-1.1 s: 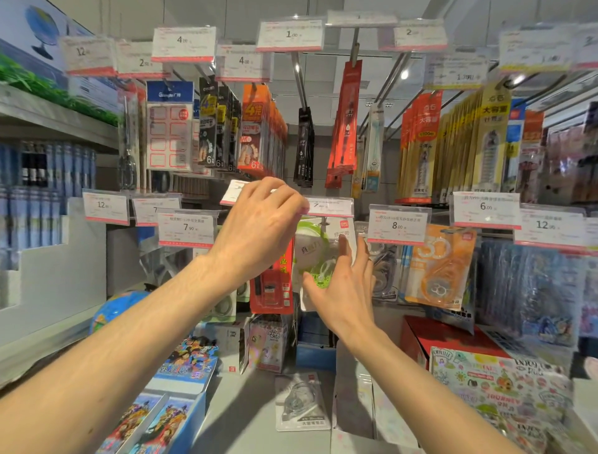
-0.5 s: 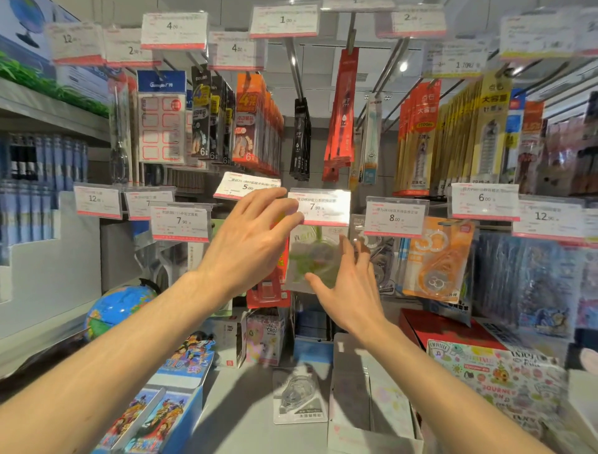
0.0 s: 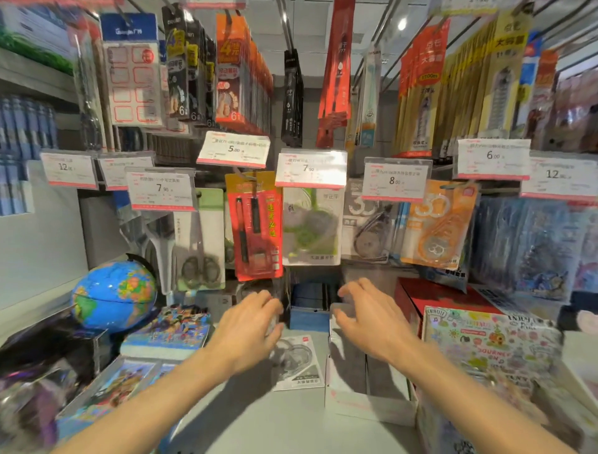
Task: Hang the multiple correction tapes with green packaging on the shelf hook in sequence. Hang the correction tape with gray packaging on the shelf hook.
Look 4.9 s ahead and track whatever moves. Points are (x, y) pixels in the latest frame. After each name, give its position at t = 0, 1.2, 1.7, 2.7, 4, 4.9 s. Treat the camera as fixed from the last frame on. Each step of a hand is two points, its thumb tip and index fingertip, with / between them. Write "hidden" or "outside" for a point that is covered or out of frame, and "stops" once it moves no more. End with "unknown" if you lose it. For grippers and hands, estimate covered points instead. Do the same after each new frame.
gray correction tape pack: (295, 360) (300, 341) (378, 332) (484, 300) (427, 256) (378, 220)
white price tag marked 8: (395, 181) (395, 181) (395, 181) (395, 181) (406, 160) (405, 162)
left hand: (282, 321)/(278, 312) (295, 348)/(286, 337) (375, 348)/(360, 324) (426, 274)/(421, 268) (382, 166)/(378, 160) (376, 167)/(377, 159)
right hand: (335, 306)/(339, 289) (339, 345)/(339, 334) (390, 319)/(396, 286) (458, 332)/(488, 257) (412, 279)/(454, 217) (357, 245)/(406, 219)

